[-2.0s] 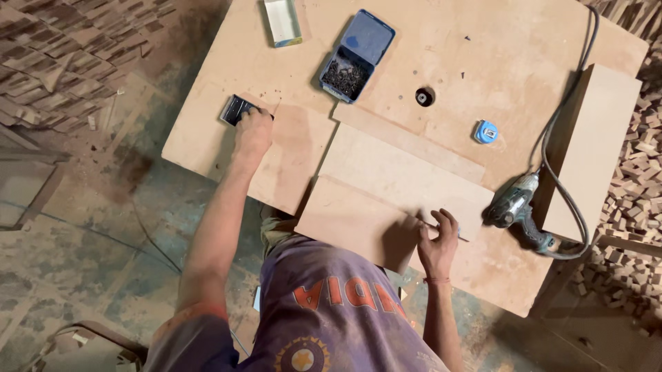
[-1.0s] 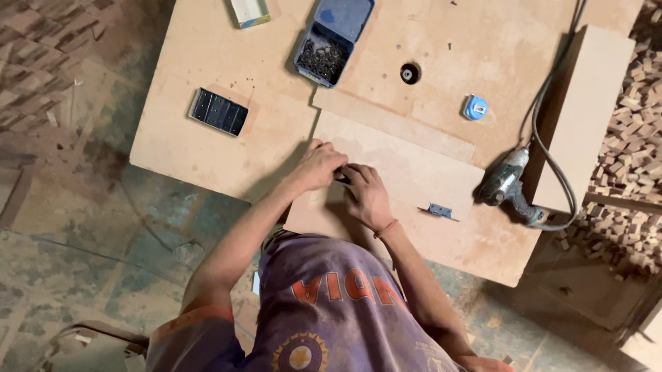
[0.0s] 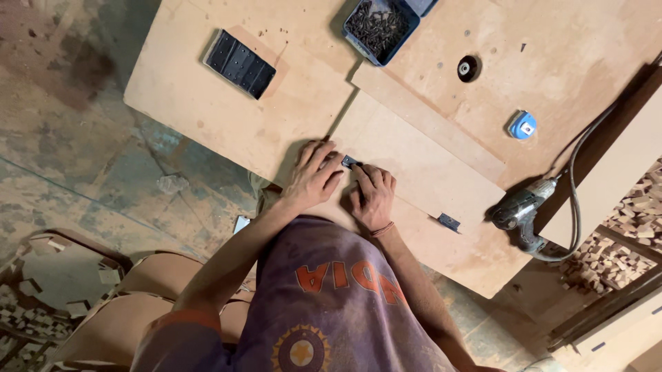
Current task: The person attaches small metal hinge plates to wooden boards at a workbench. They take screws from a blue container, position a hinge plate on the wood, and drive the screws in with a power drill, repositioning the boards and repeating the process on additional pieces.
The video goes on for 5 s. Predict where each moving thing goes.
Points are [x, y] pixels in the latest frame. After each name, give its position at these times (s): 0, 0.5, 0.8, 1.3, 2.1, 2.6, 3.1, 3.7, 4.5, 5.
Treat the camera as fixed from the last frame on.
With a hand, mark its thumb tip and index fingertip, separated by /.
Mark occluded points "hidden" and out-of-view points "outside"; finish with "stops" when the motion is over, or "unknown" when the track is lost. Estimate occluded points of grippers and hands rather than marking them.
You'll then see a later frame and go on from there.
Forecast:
corded power drill: [523, 207] [523, 207] [523, 207] [523, 207] [523, 207] [513, 214] [516, 225] [452, 190] stops
left hand: [339, 173]/[339, 155] [347, 185]/[355, 160] [348, 182]/[351, 164] [359, 194]/[354, 170] [351, 191]/[348, 167] [352, 190]/[350, 166] [351, 190]/[350, 169] stops
right hand: [354, 187]/[355, 164] [352, 187]/[355, 166] [356, 185]/[358, 169] [374, 33]/[376, 29] [413, 33]/[418, 26] [512, 179]/[526, 179] [511, 200]/[520, 203] [460, 163]/[462, 165] [490, 127]/[495, 121] [483, 126]/[488, 123]

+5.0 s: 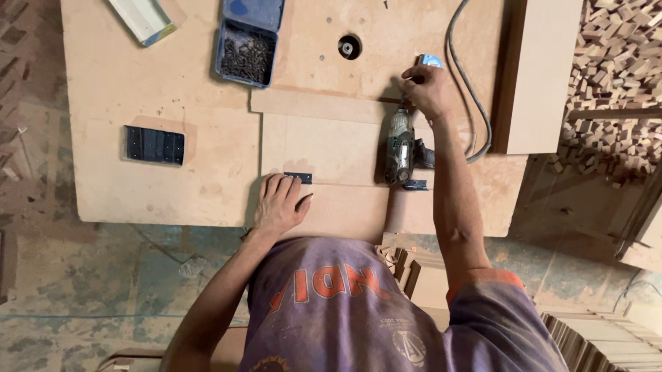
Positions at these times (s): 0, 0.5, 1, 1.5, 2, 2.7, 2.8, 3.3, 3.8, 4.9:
corded power drill: [402, 150] [402, 150] [406, 152] [369, 208] [367, 205] [367, 206] [366, 206] [378, 206] [373, 204] [388, 200]
small dark metal hinge: [299, 178] [300, 178] [305, 177] [309, 177] [309, 177] [312, 178] [311, 178] [316, 178] [317, 178] [307, 178]
small black screw: [405, 81] [405, 82] [394, 89] [309, 177] [308, 178] [307, 179] [307, 179] hidden hidden hidden
left hand: [310, 198]/[298, 180] [316, 200]/[299, 179] [322, 204]/[302, 180] [309, 195]/[306, 178] [309, 196]/[307, 181] [311, 196]/[309, 181] [312, 197]/[308, 181] [321, 205]/[316, 185] [325, 206]/[318, 188] [306, 188]/[301, 179]
right hand: [400, 81]/[403, 76] [423, 138]/[424, 118] [408, 175]/[415, 138] [373, 229]/[364, 194] [374, 225]/[362, 195] [372, 226]/[363, 198] [371, 226]/[360, 195] [404, 234]/[397, 184] [395, 222]/[387, 178] [392, 219]/[385, 183]

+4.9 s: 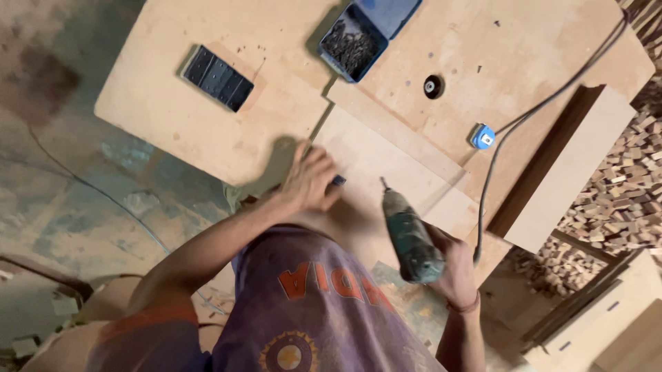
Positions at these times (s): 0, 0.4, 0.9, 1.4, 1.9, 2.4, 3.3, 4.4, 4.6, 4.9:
corded power drill: [412, 239] [409, 258] [396, 254] [388, 255] [371, 260] [365, 259] [368, 263] [366, 261] [365, 252] [366, 242]
left hand: [331, 189]/[331, 178] [342, 53]/[340, 43] [356, 41]/[357, 36] [349, 53]/[356, 35] [315, 91]/[315, 83] [338, 174]/[333, 178] [349, 184]/[346, 189] [340, 186]/[347, 198] [336, 194]/[341, 201] [332, 201]/[325, 178]
right hand: [408, 257]/[415, 223] [404, 269]/[417, 244] [389, 269]/[403, 242] [379, 270]/[397, 241] [371, 273]/[382, 244] [367, 269]/[377, 238] [369, 273]/[375, 241] [364, 273]/[372, 241] [363, 264]/[371, 235] [362, 255]/[371, 230]

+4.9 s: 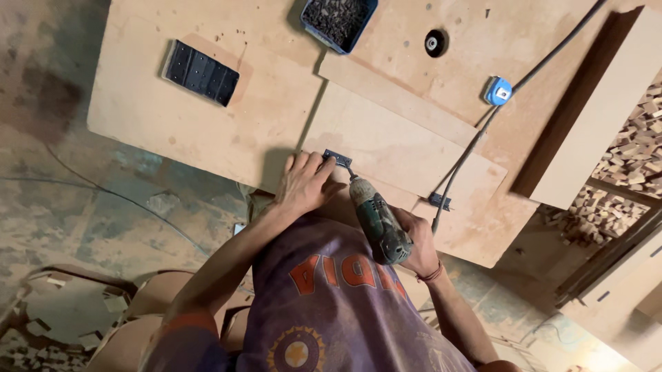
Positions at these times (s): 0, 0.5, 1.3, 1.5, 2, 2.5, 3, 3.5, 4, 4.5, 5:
corded power drill: [380, 221] [374, 214] [380, 206] [379, 207] [378, 205] [373, 204] [395, 223] [373, 246] [371, 253] [363, 222] [366, 210]
left hand: [340, 183]/[330, 160] [327, 176]/[330, 157] [342, 175]/[329, 162] [339, 174]/[327, 160] [336, 173]/[325, 162] [339, 177]/[327, 169] [285, 160]/[282, 147] [309, 169]/[312, 175] [322, 183]/[316, 192] [332, 168]/[341, 174] [334, 166]/[342, 173]
right hand: [377, 235]/[383, 208] [370, 230]/[376, 205] [383, 228]/[391, 187] [382, 233]/[392, 185] [385, 233]/[394, 185] [383, 231]/[393, 183] [387, 242]/[395, 211] [374, 255]/[374, 222] [374, 262]/[369, 228] [361, 239]/[366, 209] [362, 229]/[366, 205]

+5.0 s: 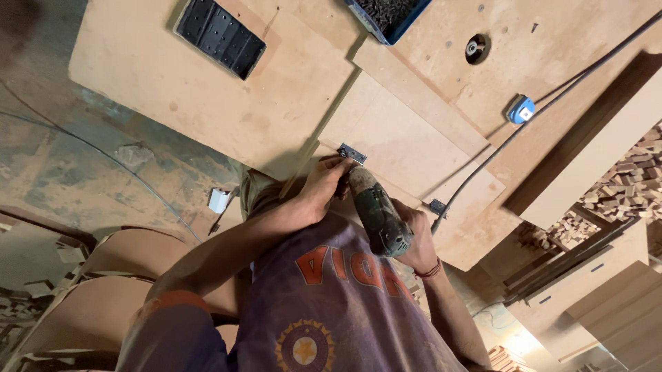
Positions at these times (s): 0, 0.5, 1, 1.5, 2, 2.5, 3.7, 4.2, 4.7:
corded power drill: [380, 213] [383, 210] [384, 212] [386, 217] [387, 223] [384, 219] [385, 211] [370, 187] [367, 185]
left hand: [350, 160]/[357, 168] [350, 159]/[353, 170] [352, 159]/[355, 171] [342, 152]/[354, 167] [348, 153]/[357, 165] [347, 159]/[362, 164] [341, 156]/[344, 164] [411, 227]/[409, 210] [401, 223]/[402, 205]
right hand: [374, 232]/[380, 207] [377, 228]/[382, 205] [375, 234]/[384, 205] [378, 233]/[384, 211] [380, 239]/[387, 217] [378, 231]/[385, 208] [374, 236]/[396, 192] [379, 224]/[381, 196] [371, 227]/[377, 188]

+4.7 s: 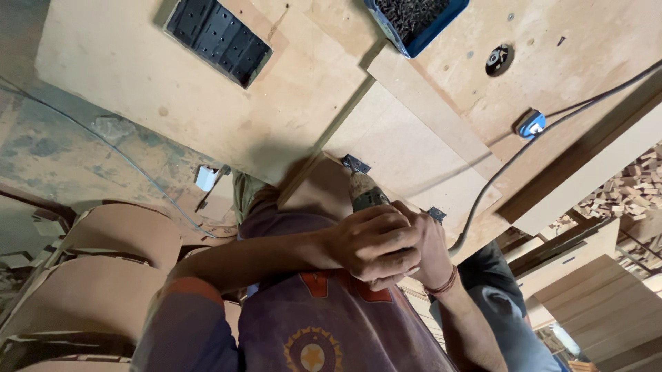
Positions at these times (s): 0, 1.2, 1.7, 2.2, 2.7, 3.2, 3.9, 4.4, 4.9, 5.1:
corded power drill: [372, 205] [369, 204] [367, 204] [408, 239] [542, 117] [560, 108] stops
small dark metal hinge: [356, 164] [356, 164] [356, 164] [355, 164] [354, 163] [353, 160] [345, 161] [344, 162] [376, 200] [382, 202]
small dark metal hinge: [435, 214] [435, 214] [435, 214] [435, 214] [435, 214] [435, 214] [435, 214] [428, 228] [421, 240] [426, 245]
wide pale wooden board: [409, 154] [409, 154] [409, 154] [409, 154] [409, 154] [409, 154] [409, 154] [399, 149] [409, 188] [417, 195]
pale rectangular wooden board: [326, 191] [326, 191] [326, 191] [341, 199] [355, 207] [352, 196] [259, 144] [198, 93] stops
left hand: [412, 268]/[415, 250] [406, 267]/[407, 250] [403, 265]/[405, 250] [368, 246]/[377, 204] [350, 188]/[356, 172] [351, 184]/[359, 170] [226, 134]/[225, 113] [342, 180]/[349, 160] [372, 209]/[383, 202] [377, 210]/[385, 207]
right hand: [376, 255]/[385, 215] [367, 262]/[381, 210] [366, 265]/[380, 213] [407, 259]/[411, 214] [533, 135]/[553, 132] [519, 123]/[564, 119] [317, 213]/[329, 192] [421, 222]/[431, 213] [416, 247]/[423, 240] [422, 254]/[429, 245]

